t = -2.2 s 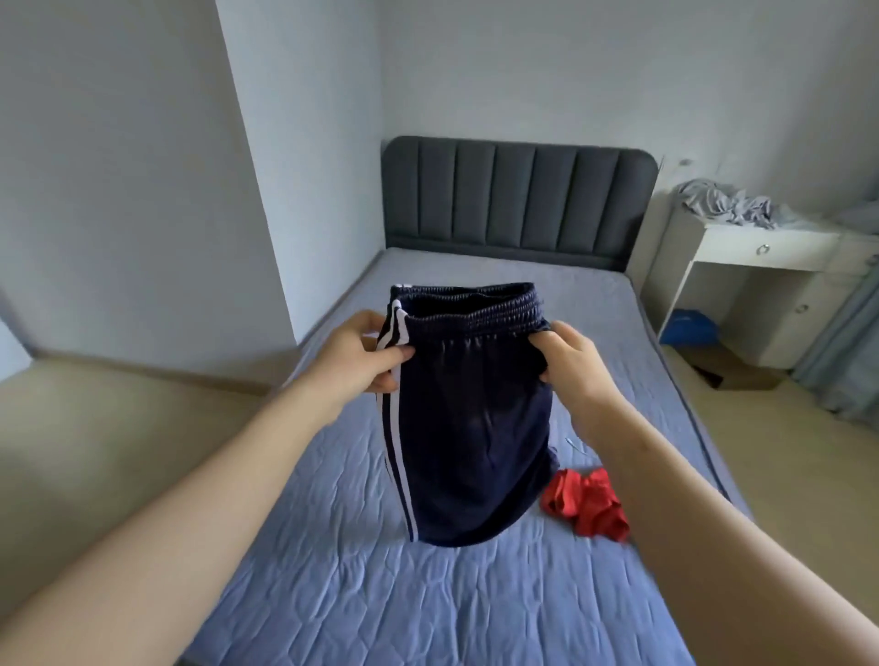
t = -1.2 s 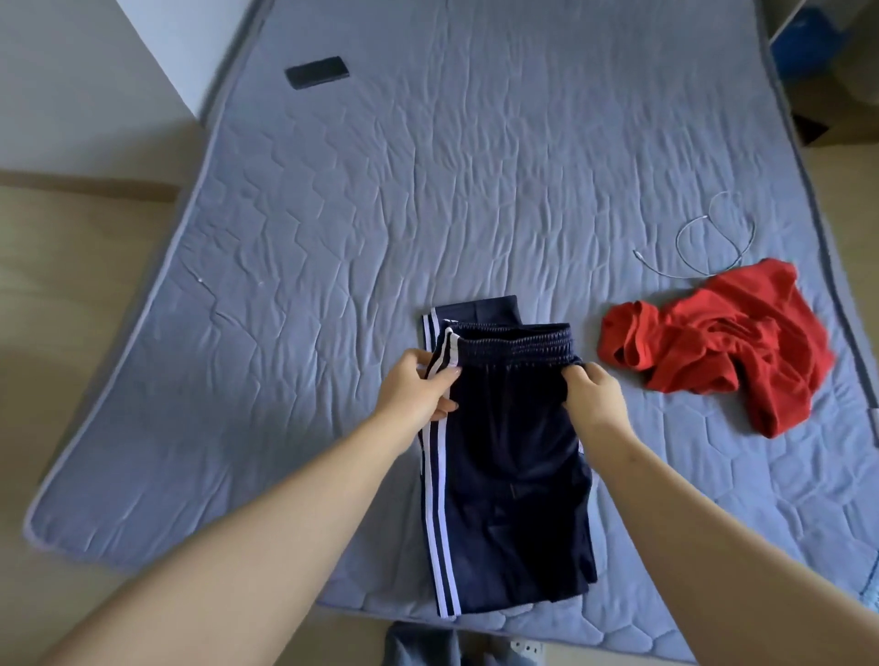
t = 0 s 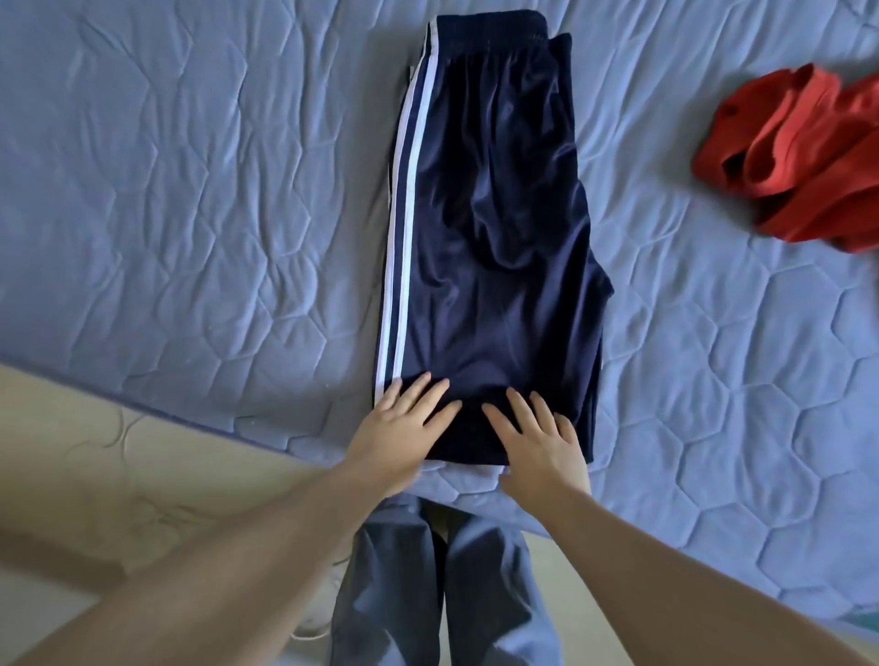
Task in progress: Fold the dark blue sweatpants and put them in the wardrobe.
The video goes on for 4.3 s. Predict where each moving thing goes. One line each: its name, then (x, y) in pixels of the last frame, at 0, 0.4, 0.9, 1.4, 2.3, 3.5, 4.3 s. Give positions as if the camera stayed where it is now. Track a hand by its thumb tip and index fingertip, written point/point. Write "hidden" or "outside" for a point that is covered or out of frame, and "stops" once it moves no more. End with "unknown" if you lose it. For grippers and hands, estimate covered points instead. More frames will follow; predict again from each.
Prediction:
dark blue sweatpants with white stripes: (492, 247) (490, 254) (466, 432) (488, 386) (480, 311) (413, 290) hidden
left hand: (401, 489)/(432, 420) (386, 434)/(421, 416) (338, 584)/(351, 588) (392, 367)/(391, 363) (415, 258)/(408, 252) (331, 242)/(347, 274) unknown
right hand: (503, 506)/(489, 420) (537, 444)/(504, 418) (520, 646)/(514, 655) (588, 382)/(545, 372) (562, 290)/(562, 283) (482, 258)/(480, 287) unknown

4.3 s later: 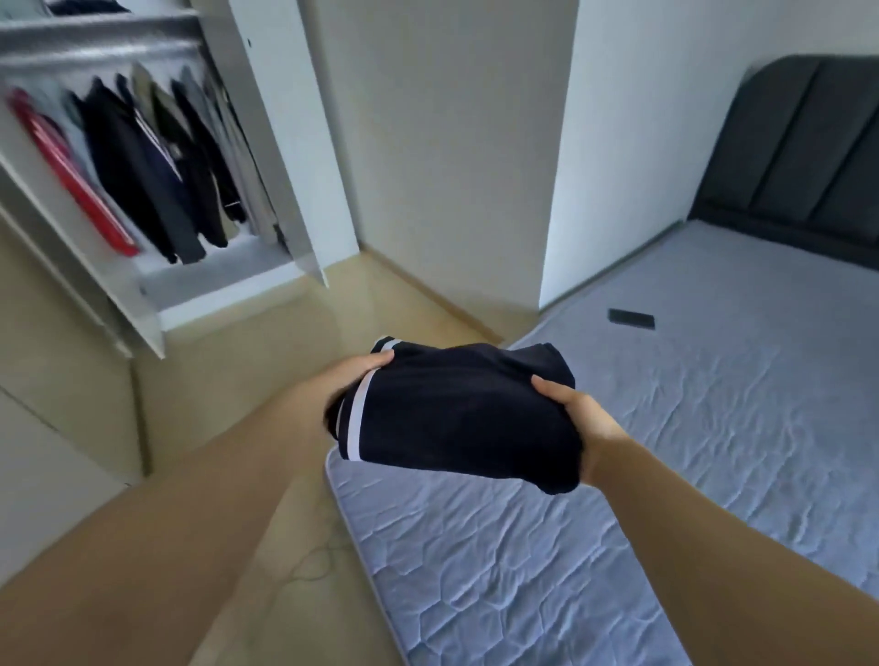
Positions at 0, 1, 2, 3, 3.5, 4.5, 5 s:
dark blue sweatpants with white stripes: (460, 415) (50, 226) (87, 76) (91, 15) outside outside outside
left hand: (398, 353)/(399, 379) outside (35, 49)/(49, 68) outside/(57, 7) outside outside outside
right hand: (526, 378)/(519, 401) (87, 193)/(93, 209) (109, 53)/(108, 63) outside/(107, 6) outside outside outside

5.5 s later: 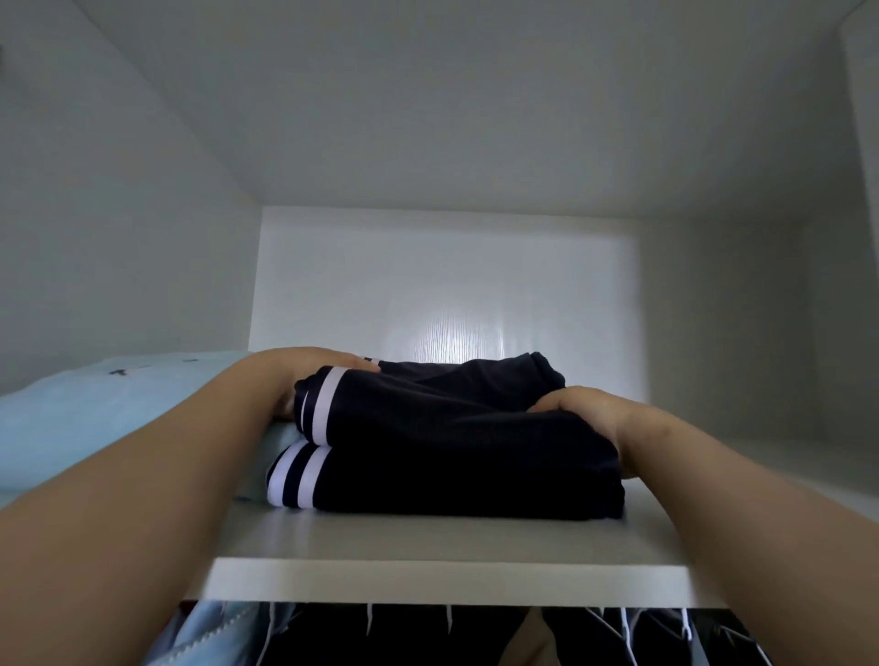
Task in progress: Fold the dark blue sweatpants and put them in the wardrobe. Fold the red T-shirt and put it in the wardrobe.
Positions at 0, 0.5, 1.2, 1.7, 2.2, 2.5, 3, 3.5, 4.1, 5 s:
dark blue sweatpants with white stripes: (453, 408) (450, 406) (458, 413) (456, 423) (401, 466) (346, 511) hidden hidden hidden hidden
left hand: (371, 377)/(372, 379) (395, 315)/(412, 308) (416, 424)/(422, 421) (397, 399)/(392, 427) (416, 498)/(420, 437) outside unknown
right hand: (527, 422)/(527, 433) (502, 332)/(491, 299) (466, 427)/(475, 429) (480, 415)/(468, 426) (537, 539)/(527, 459) unknown

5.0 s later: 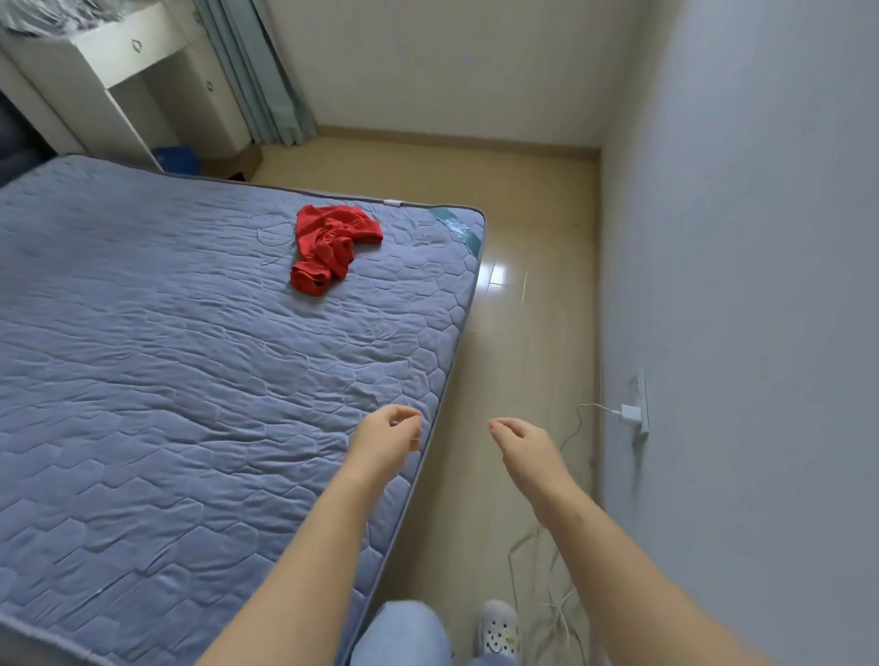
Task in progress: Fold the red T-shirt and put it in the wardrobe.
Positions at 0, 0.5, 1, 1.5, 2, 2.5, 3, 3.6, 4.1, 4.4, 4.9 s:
red polo T-shirt: (330, 242) (330, 242) (330, 242) (330, 242) (331, 242) (340, 237) (348, 252) (372, 275) (378, 292) (382, 296) (382, 301)
left hand: (414, 417)/(424, 419) (413, 278)/(421, 278) (365, 214)/(371, 206) (355, 221)/(359, 214) (333, 257)/(325, 268) (375, 266)/(374, 269) (363, 284)/(369, 295) (403, 298)/(399, 289) (390, 308)/(386, 321) (358, 298)/(357, 301) (352, 318)/(359, 314)
right hand: (491, 421)/(482, 420) (468, 275)/(460, 284) (406, 202)/(406, 218) (374, 193)/(377, 205) (380, 237)/(383, 237) (365, 240)/(368, 246) (401, 277)/(390, 277) (384, 278)/(375, 272) (376, 282)/(358, 283) (372, 274)/(368, 278) (361, 267)/(354, 271)

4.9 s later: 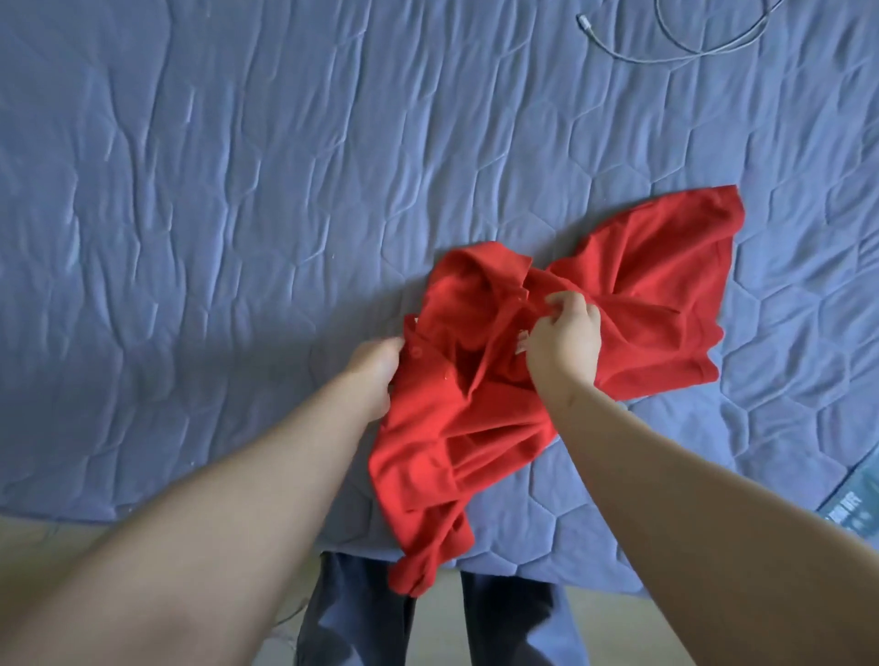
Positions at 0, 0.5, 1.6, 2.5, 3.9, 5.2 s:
left hand: (405, 334)/(417, 350) (373, 334)/(368, 327) (368, 325)/(364, 318) unknown
right hand: (559, 318)/(557, 294) (496, 292)/(500, 258) (505, 299)/(517, 304) unknown

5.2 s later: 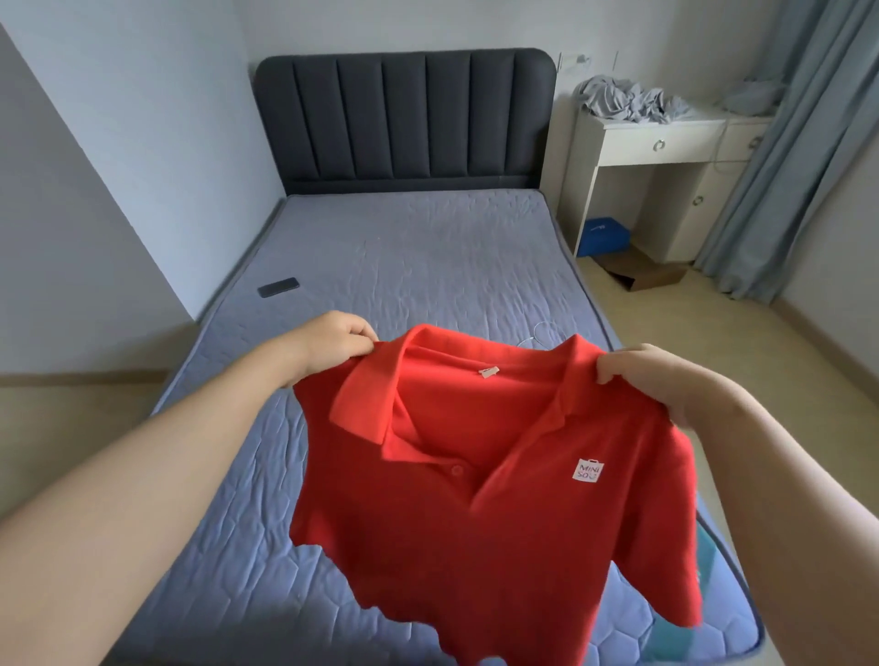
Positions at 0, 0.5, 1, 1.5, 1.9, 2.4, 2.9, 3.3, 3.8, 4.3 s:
red polo T-shirt: (488, 501) (444, 458) (462, 428) (472, 481) (467, 495) (471, 487) (481, 477) stops
left hand: (370, 346)/(381, 352) (394, 372)/(401, 376) (429, 349)/(433, 347) (471, 486)/(469, 459) (476, 574)/(480, 546) (513, 508)/(513, 496) (540, 440)/(533, 431) (513, 438)/(519, 430) (515, 435)/(520, 426) (513, 432)/(519, 422)
right hand: (601, 383)/(593, 390) (537, 404)/(529, 404) (528, 369)/(532, 365) (522, 502)/(543, 486) (528, 589)/(550, 584) (562, 544)/(558, 542) (546, 470)/(537, 451) (534, 428)/(524, 437) (543, 424)/(536, 432) (540, 436)/(540, 437)

